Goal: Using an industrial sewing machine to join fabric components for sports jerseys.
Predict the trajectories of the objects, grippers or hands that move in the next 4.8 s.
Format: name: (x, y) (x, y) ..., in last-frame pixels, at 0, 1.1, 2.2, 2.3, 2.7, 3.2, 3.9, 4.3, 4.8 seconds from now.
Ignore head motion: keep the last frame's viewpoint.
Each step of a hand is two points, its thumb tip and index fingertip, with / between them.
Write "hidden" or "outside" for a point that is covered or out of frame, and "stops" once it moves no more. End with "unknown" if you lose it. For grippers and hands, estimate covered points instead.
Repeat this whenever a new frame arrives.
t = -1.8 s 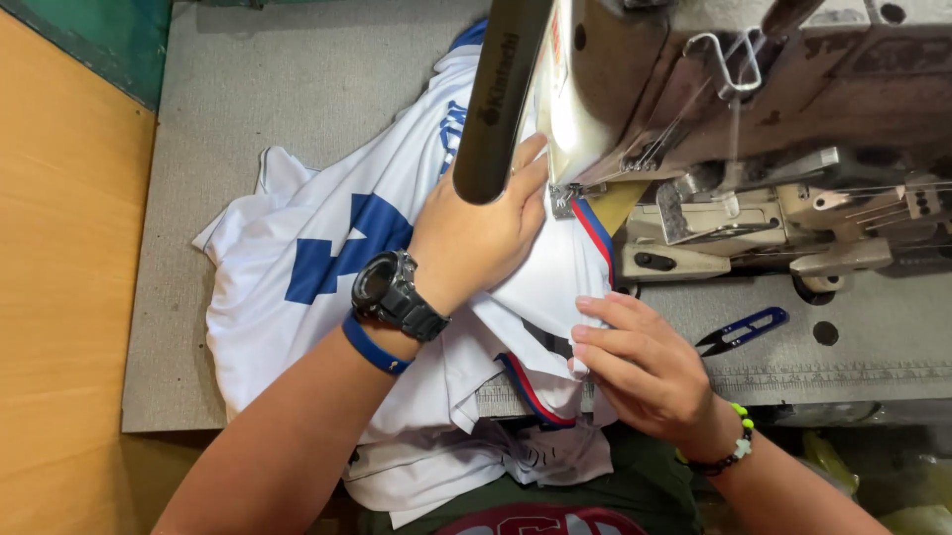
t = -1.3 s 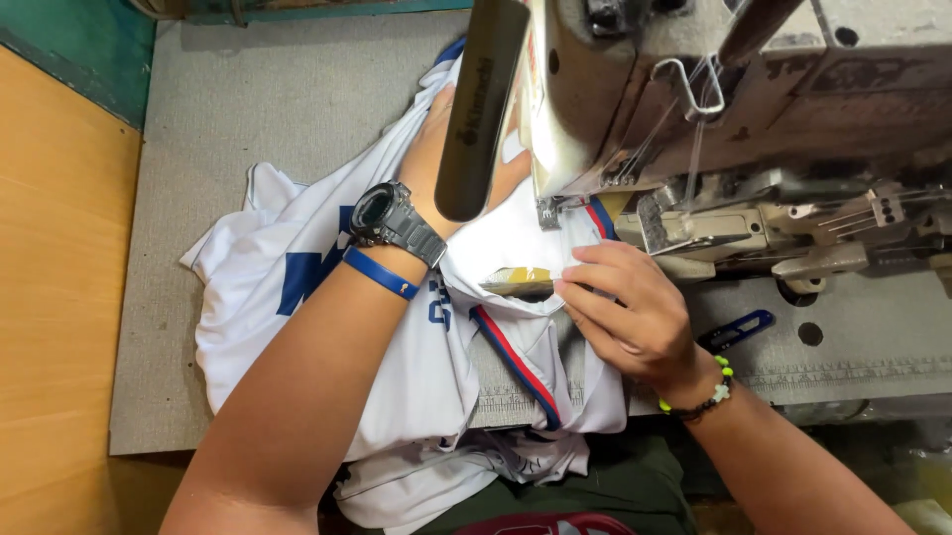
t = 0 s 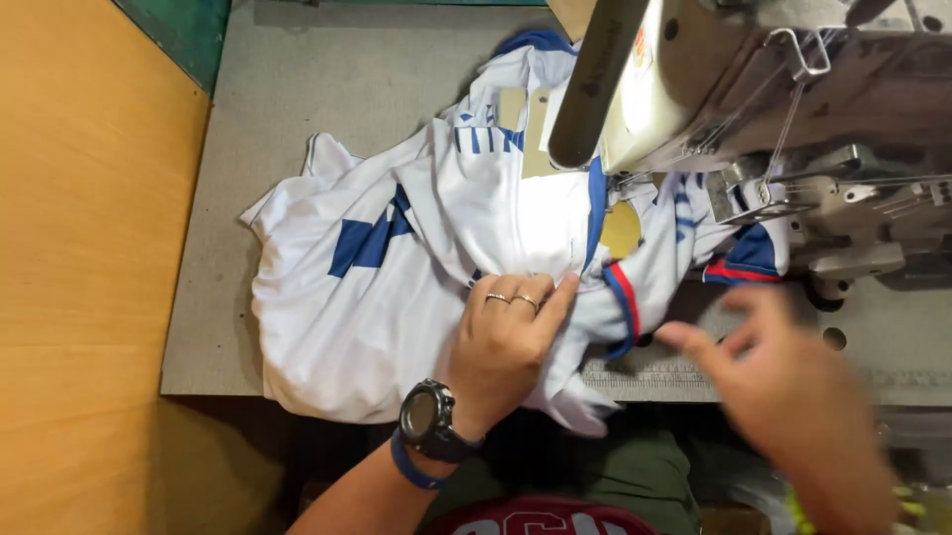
white sports jersey with blue lettering and red-blue trim: (439, 253) (463, 261) (458, 248) (454, 241) (450, 240) (454, 243) (450, 243) (457, 252) (479, 270)
left hand: (554, 294)/(575, 274) (564, 365)/(561, 382) (618, 279)/(616, 271) (602, 264)/(600, 257) (598, 271)/(606, 250) (603, 271)/(614, 244) (601, 263)/(612, 210) (606, 294)/(601, 256) (713, 488)/(670, 511)
right hand: (659, 335)/(717, 299) (711, 233)/(714, 239) (634, 283)/(612, 272) (634, 287)/(605, 271) (639, 295)/(611, 281) (633, 295)/(605, 286) (648, 258)/(608, 250) (639, 251)/(611, 245) (637, 272)/(619, 264)

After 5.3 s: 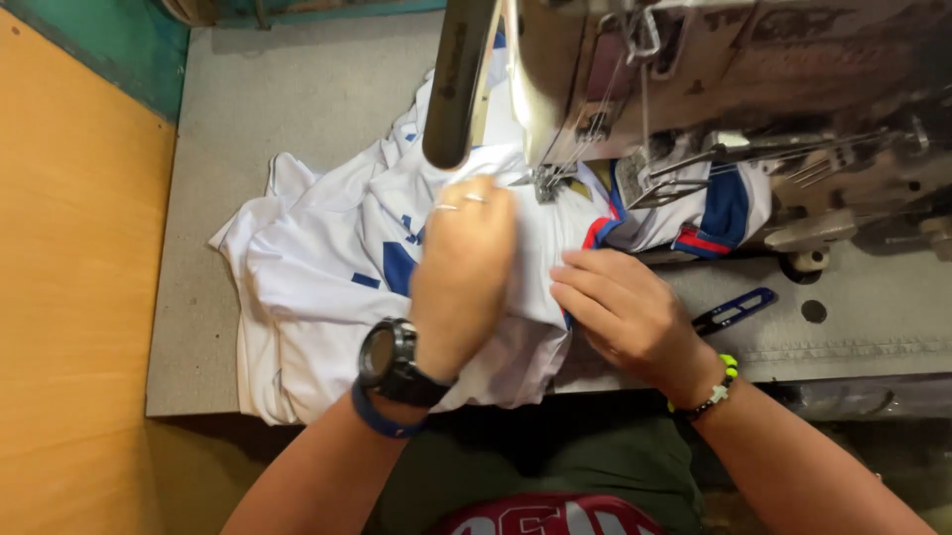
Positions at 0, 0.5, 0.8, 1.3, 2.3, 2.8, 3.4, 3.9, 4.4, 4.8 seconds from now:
white sports jersey with blue lettering and red-blue trim: (402, 267) (400, 261) (391, 266) (393, 256) (402, 285) (405, 285) (398, 270) (394, 265) (391, 258) (388, 254)
left hand: (505, 224)/(505, 228) (528, 241)/(530, 225) (515, 199)/(522, 189) (522, 186)/(533, 168) (521, 453)/(523, 440) (564, 447)/(582, 433) (505, 188)/(524, 141) (514, 135)/(517, 92) (510, 129)/(519, 130) (526, 245)/(521, 243)
right hand: (574, 304)/(556, 295) (576, 271)/(555, 271) (562, 248)/(550, 245) (565, 295)/(548, 288) (560, 236)/(556, 235) (584, 442)/(558, 413) (589, 395)/(572, 387) (579, 321)/(557, 314) (566, 270)/(549, 267) (549, 274)/(542, 267)

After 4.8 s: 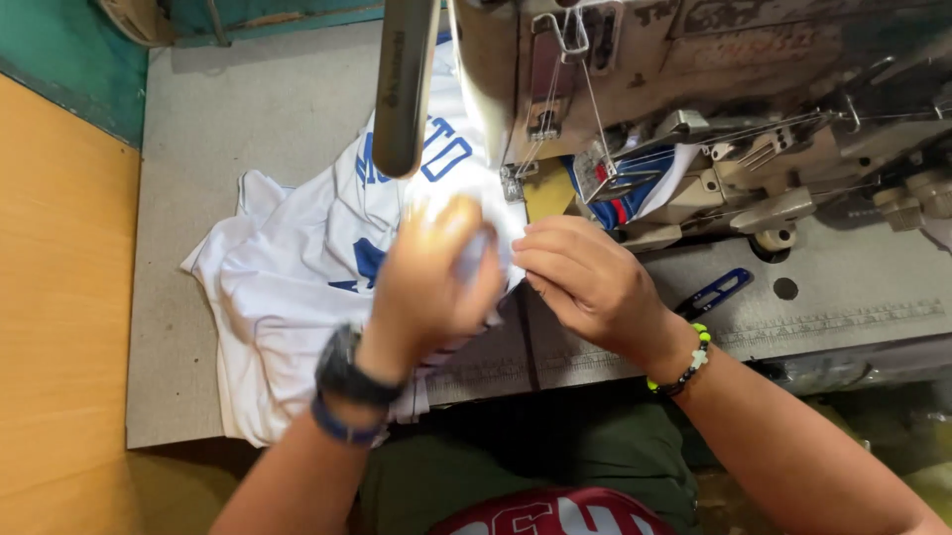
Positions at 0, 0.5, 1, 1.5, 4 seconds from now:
white sports jersey with blue lettering and red-blue trim: (357, 260) (351, 271) (355, 281) (363, 271) (320, 272)
left hand: (496, 241)/(492, 239) (486, 295)/(499, 284) (523, 326)/(531, 324) (473, 177)/(490, 159) (490, 133)/(487, 123)
right hand: (520, 268)/(512, 261) (515, 264)/(505, 270) (545, 334)/(526, 332) (557, 327)/(538, 326) (883, 169)/outside

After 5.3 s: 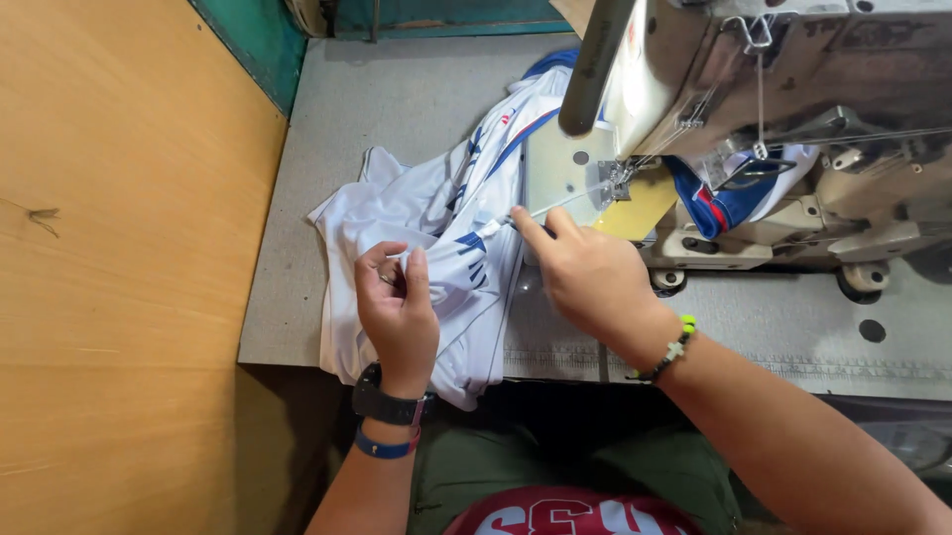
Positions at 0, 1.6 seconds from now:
white sports jersey with blue lettering and red-blue trim: (424, 245) (299, 371)
blue thread snips: (524, 221) (737, 310)
left hand: (410, 255)/(400, 248) (289, 323)/(278, 287)
right hand: (544, 240)/(521, 213) (754, 176)/(769, 177)

